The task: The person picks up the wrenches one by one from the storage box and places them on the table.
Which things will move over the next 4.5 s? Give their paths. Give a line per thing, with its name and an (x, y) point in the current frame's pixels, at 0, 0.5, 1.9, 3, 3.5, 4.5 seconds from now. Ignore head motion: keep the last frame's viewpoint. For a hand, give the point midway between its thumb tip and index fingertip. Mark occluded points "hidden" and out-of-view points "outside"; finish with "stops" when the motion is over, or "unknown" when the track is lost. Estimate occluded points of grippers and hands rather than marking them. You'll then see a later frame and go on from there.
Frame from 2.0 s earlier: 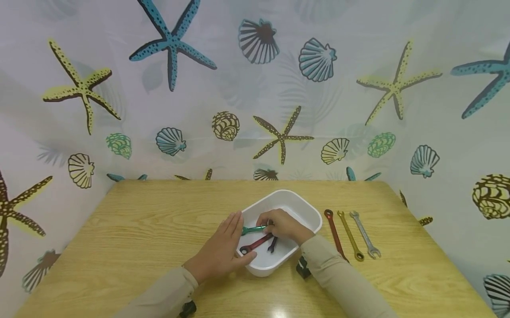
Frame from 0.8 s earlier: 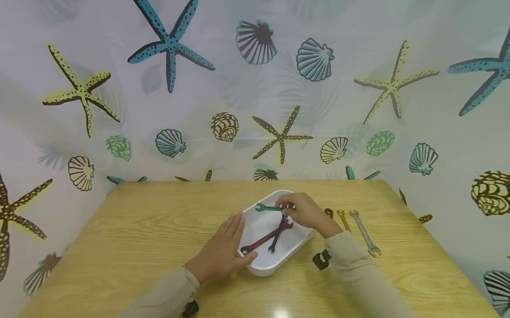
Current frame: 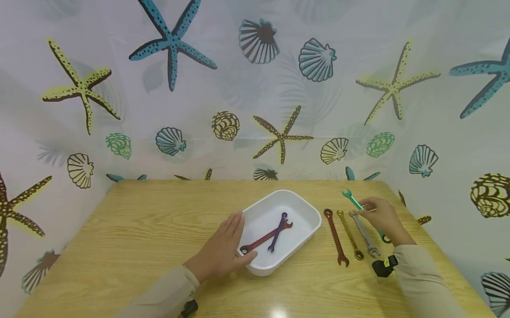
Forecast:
green wrench: (366, 215) (378, 229) (377, 232) hidden (377, 234) (377, 234)
right hand: (353, 205) (367, 218) (369, 225) (337, 201) (286, 215) (276, 231)

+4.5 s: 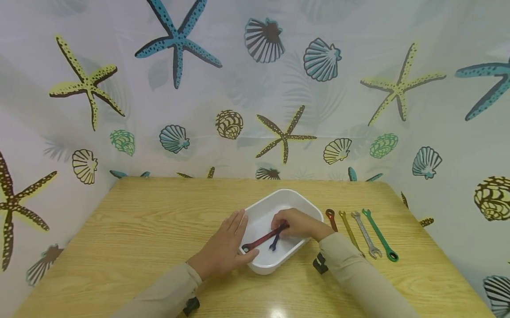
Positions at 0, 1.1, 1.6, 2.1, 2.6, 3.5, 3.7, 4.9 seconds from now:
small purple wrench: (279, 231) (277, 230) (276, 231) (275, 229) (275, 224) (308, 198) (332, 194) (390, 231)
right hand: (278, 230) (277, 229) (276, 229) (273, 227) (273, 221) (306, 197) (328, 194) (381, 222)

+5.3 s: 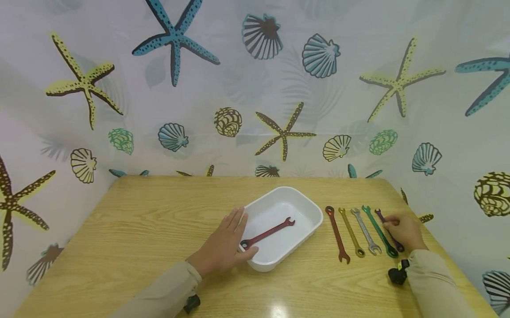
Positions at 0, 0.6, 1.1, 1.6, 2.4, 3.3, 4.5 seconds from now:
right hand: (380, 219) (379, 220) (379, 219) (380, 218) (320, 198) (261, 227) (263, 235)

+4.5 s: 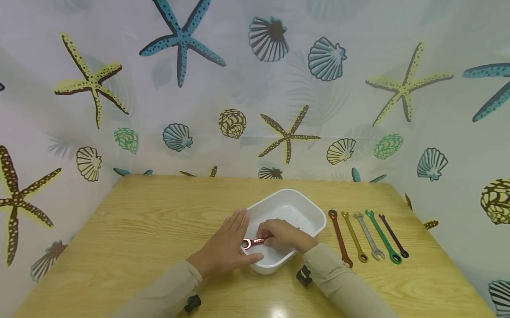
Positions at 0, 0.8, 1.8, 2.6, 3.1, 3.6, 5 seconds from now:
red wrench: (270, 238) (273, 238) (291, 216) (352, 207) (395, 221) (404, 232) (407, 237)
right hand: (265, 237) (269, 237) (285, 215) (344, 202) (381, 208) (393, 218) (396, 225)

